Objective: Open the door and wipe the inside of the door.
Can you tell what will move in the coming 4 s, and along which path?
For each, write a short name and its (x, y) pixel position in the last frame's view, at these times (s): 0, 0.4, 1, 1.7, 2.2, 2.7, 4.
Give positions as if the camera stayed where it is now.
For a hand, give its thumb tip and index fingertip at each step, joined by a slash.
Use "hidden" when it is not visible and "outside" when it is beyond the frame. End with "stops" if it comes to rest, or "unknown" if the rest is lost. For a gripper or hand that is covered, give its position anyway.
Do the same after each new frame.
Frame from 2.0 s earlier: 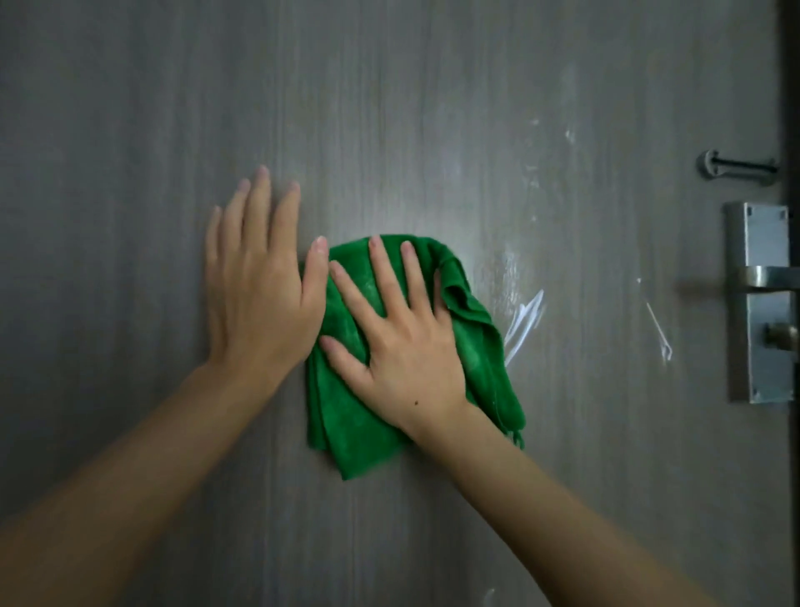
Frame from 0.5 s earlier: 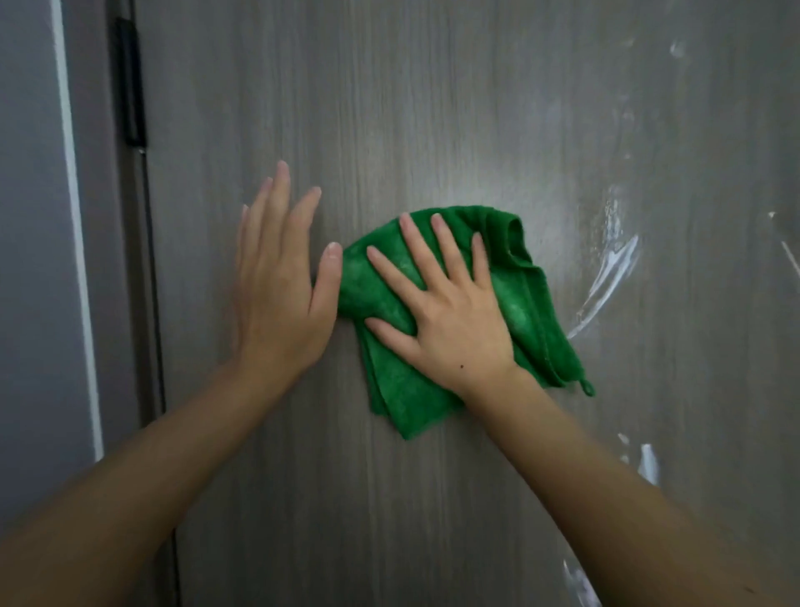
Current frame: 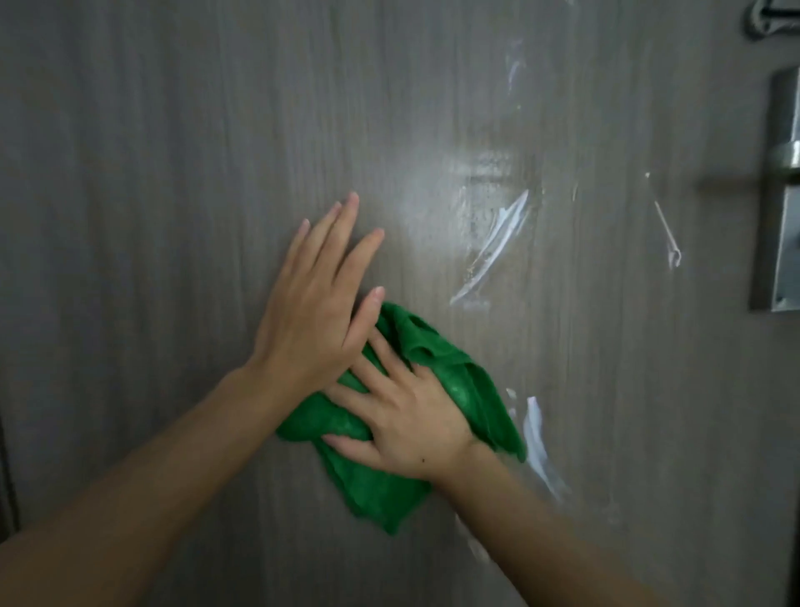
green cloth: (402, 413) (543, 214) (474, 322) (491, 272) (495, 258) (493, 232) (527, 21)
left hand: (375, 277)/(369, 224) (418, 269)/(420, 207) (404, 227)/(385, 159) (402, 225)/(380, 161) (395, 220)/(375, 161) (399, 226)/(378, 165) (414, 152)/(381, 95)
right hand: (327, 426)/(324, 372) (474, 196)/(492, 126) (397, 311)/(410, 240) (429, 231)/(475, 180) (427, 279)/(404, 213) (416, 210)/(452, 139) (444, 8)/outside

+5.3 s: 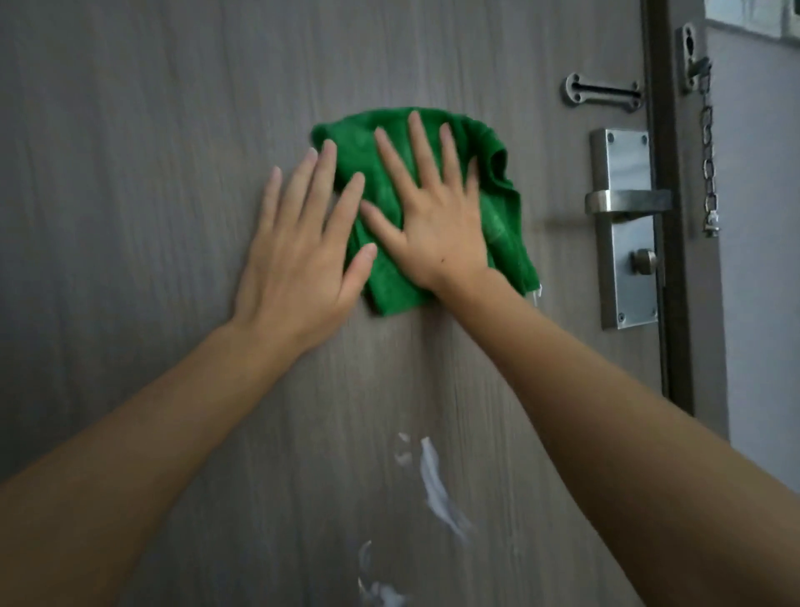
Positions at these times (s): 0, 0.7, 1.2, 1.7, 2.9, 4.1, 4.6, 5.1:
green cloth: (431, 209) (506, 296) (525, 301) (507, 372) (429, 411) (458, 487) (549, 547) (507, 446)
left hand: (369, 237)/(346, 167) (393, 274)/(382, 214) (391, 273)/(382, 216) (356, 365)/(363, 305) (357, 364)/(347, 295) (391, 404)/(404, 340) (452, 426)/(462, 369) (458, 423)/(472, 359)
right hand: (363, 201)/(384, 133) (453, 284)/(480, 228) (479, 274)/(515, 226) (460, 346)/(496, 302) (373, 397)/(399, 342) (402, 479)/(416, 421) (507, 518)/(528, 469) (445, 420)/(483, 371)

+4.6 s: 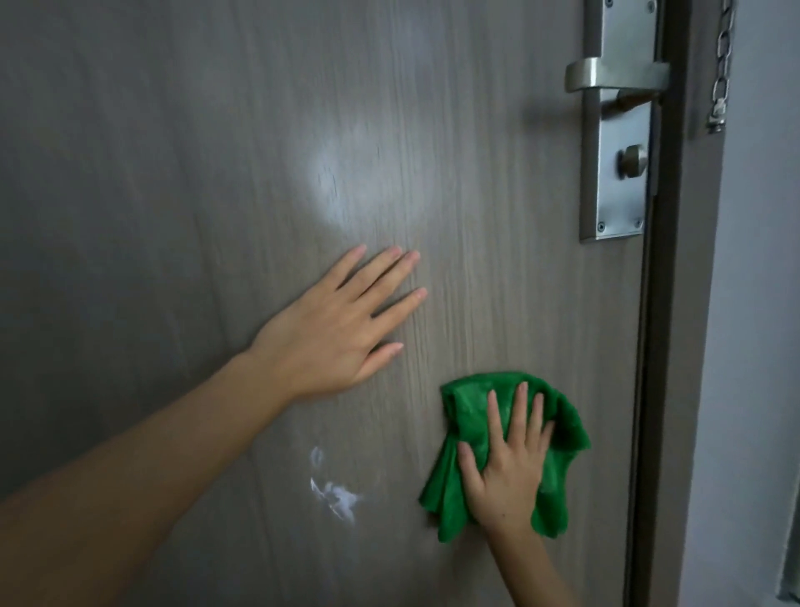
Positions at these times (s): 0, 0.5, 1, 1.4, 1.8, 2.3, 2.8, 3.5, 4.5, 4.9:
green cloth: (502, 453) (462, 356) (407, 427) (375, 321) (343, 484) (357, 382) (285, 515) (394, 291) (316, 490) (200, 226)
left hand: (404, 333)/(418, 277) (406, 328)/(422, 260) (375, 340)/(387, 287) (240, 368)/(225, 294) (240, 368)/(224, 295) (244, 376)/(217, 291) (244, 385)/(212, 295) (248, 375)/(215, 292) (253, 381)/(222, 293) outside
right hand: (464, 428)/(490, 383) (400, 330)/(442, 280) (346, 429)/(350, 372) (315, 307)/(347, 252) (285, 499)/(280, 443) (293, 379)/(324, 315) (228, 523)/(234, 461) (330, 300)/(343, 232) (260, 472)/(294, 413) (80, 197)/(141, 129)

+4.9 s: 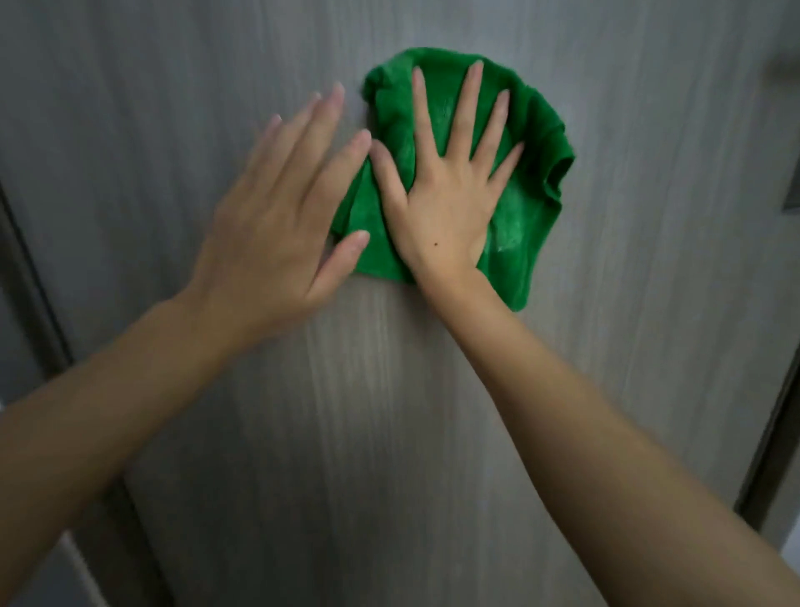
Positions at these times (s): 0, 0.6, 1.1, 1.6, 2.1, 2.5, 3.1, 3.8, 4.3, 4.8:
green cloth: (456, 173) (303, 379) (321, 263) (302, 255) (359, 380) (419, 154) (314, 371) (336, 139) (325, 196) (316, 248)
left hand: (363, 213)/(348, 121) (345, 233)/(323, 148) (262, 196)/(242, 109) (196, 194)/(168, 114) (205, 259)/(187, 188) (207, 259)/(189, 189) (193, 254)/(169, 181) (195, 261)/(151, 183) unknown
right hand: (376, 142)/(423, 82) (216, 402)/(233, 374) (229, 294)/(222, 223) (215, 264)/(209, 187) (308, 405)/(280, 358) (338, 143)/(360, 63) (246, 395)/(221, 331) (247, 130)/(267, 45) unknown

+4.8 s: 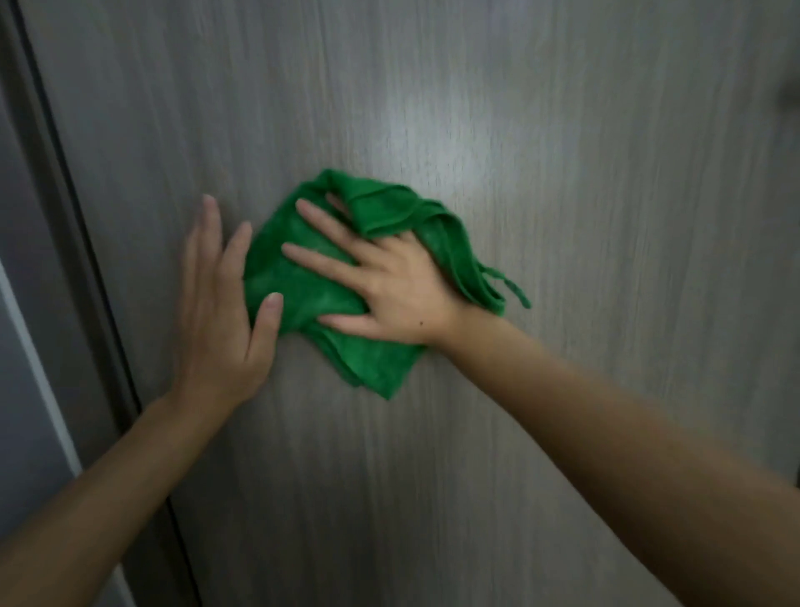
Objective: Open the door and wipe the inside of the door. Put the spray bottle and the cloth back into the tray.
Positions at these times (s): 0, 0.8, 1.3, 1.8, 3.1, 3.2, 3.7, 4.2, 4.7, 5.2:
green cloth: (369, 275) (420, 413) (519, 221) (468, 347) outside outside outside outside hidden hidden
left hand: (275, 278)/(241, 220) (284, 297)/(263, 237) (298, 301)/(277, 238) (312, 315)/(286, 251) outside outside outside outside unknown
right hand: (317, 296)/(300, 227) (368, 434)/(356, 382) (456, 209)/(495, 148) (413, 343)/(418, 313) outside outside outside outside unknown

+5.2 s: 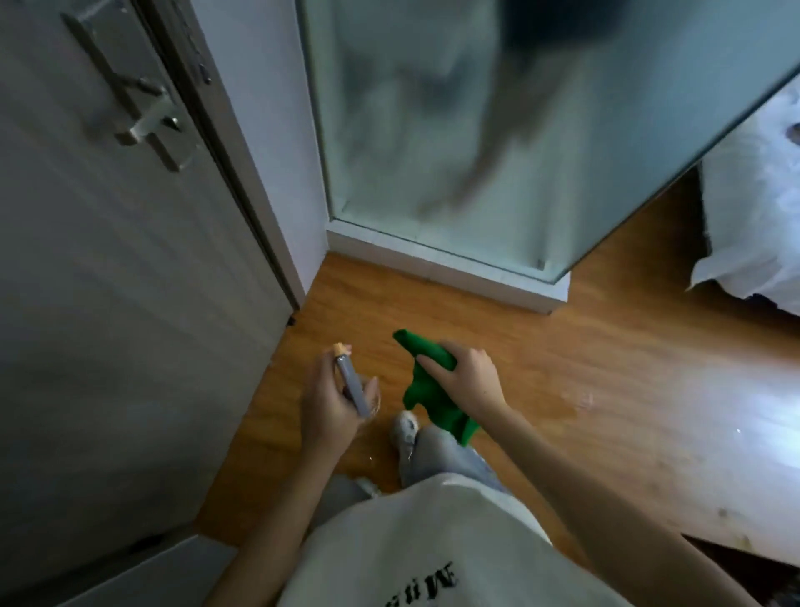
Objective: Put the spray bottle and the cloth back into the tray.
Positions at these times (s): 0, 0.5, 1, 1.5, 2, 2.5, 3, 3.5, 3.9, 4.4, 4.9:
green cloth: (434, 388) (557, 393) (741, 372) outside outside outside outside outside outside outside outside
clear spray bottle with grey trigger: (356, 390) (514, 355) (734, 321) outside outside outside outside outside outside outside outside
left hand: (378, 383)/(352, 352) (535, 360)/(522, 325) (746, 331)/(756, 297) outside outside outside outside outside outside outside outside
right hand: (422, 355)/(431, 362) (555, 361)/(566, 382) (750, 349)/(756, 370) outside outside outside outside outside outside outside outside

